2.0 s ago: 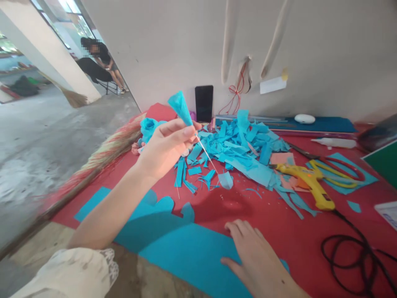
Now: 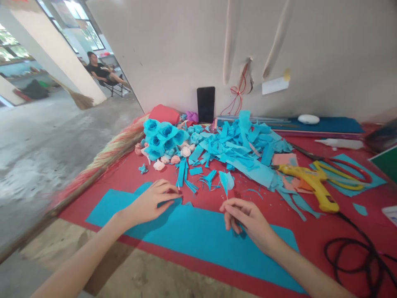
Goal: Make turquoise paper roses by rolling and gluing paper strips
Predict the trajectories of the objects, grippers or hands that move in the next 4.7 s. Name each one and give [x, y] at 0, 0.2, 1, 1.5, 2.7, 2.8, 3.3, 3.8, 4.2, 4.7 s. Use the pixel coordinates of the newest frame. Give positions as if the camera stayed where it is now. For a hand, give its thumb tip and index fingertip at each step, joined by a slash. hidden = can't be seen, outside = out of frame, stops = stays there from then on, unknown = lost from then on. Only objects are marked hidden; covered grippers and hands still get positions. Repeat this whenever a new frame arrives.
turquoise paper rose on a thin stick: [224, 182] [223, 184] [223, 187] [242, 194] [273, 176] [274, 177] [267, 177] [268, 178] [268, 182] [278, 178]
turquoise paper petal: [177, 201] [178, 201] [176, 199] [193, 184] [253, 169] [253, 172] [247, 177] [250, 178] [250, 183] [265, 186]
left hand: [174, 201]/[183, 200] [174, 202]/[177, 204] [173, 196]/[176, 195] [185, 175]/[190, 178] [258, 180]/[280, 190] [257, 186]/[280, 189] [264, 187]/[266, 197] [270, 193]/[261, 204] [269, 197]/[267, 207] [264, 195]/[290, 188]
right hand: [224, 204]/[220, 212] [223, 206]/[219, 214] [222, 209]/[218, 215] [228, 210]/[220, 216] [252, 195]/[248, 212] [252, 194]/[256, 221] [250, 200]/[245, 214] [260, 194]/[248, 208] [258, 196]/[254, 223] [269, 197]/[263, 222]

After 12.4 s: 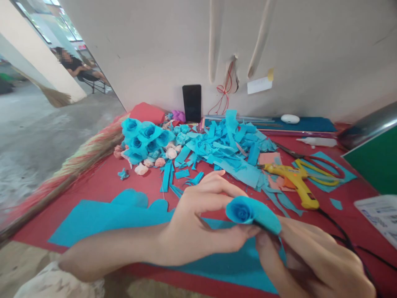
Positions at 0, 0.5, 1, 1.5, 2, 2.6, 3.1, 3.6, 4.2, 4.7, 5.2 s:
turquoise paper rose on a thin stick: [244, 213] [244, 207] [241, 197] [238, 197] [247, 203] [245, 203] [246, 203] [244, 202] [245, 201] [259, 203] [264, 206]
turquoise paper petal: [267, 218] [262, 218] [258, 211] hidden hidden hidden hidden hidden hidden hidden hidden
left hand: [259, 229]/[257, 231] [270, 243]/[261, 236] [259, 229]/[244, 235] [259, 231]/[245, 224] [262, 245]/[261, 226] [265, 245]/[270, 234] [262, 234]/[267, 234] [260, 235]/[260, 240] [268, 240]/[268, 247] [260, 230]/[272, 244] [258, 231]/[270, 235]

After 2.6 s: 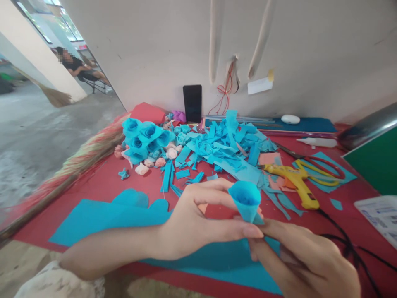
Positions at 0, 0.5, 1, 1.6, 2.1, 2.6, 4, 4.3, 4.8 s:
turquoise paper rose on a thin stick: [247, 202] [248, 202] [246, 201] [246, 200] [261, 201] [266, 205] [249, 182] [248, 184] [248, 190]
left hand: [267, 243]/[271, 232] [263, 232]/[269, 232] [262, 233]/[262, 238] [270, 238]/[270, 245] [262, 228]/[274, 242] [260, 230]/[272, 233] [253, 207]/[258, 212] [251, 207]/[255, 228] [266, 215]/[258, 216]

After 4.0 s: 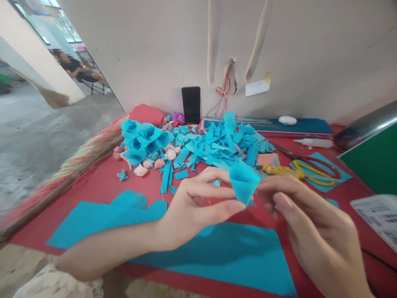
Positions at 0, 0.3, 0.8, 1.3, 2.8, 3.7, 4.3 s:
turquoise paper rose on a thin stick: [244, 182] [244, 185] [244, 190] [238, 187] [117, 122] [119, 135] [179, 160]
left hand: [247, 206]/[252, 211] [246, 207]/[250, 227] [260, 214]/[253, 215] [252, 205]/[245, 202] [144, 132]/[136, 130] [141, 148]/[137, 146] [192, 179]/[184, 178]
right hand: [274, 193]/[263, 197] [241, 217]/[240, 228] [246, 212]/[247, 232] [252, 212]/[261, 246] [224, 175]/[226, 180] unknown

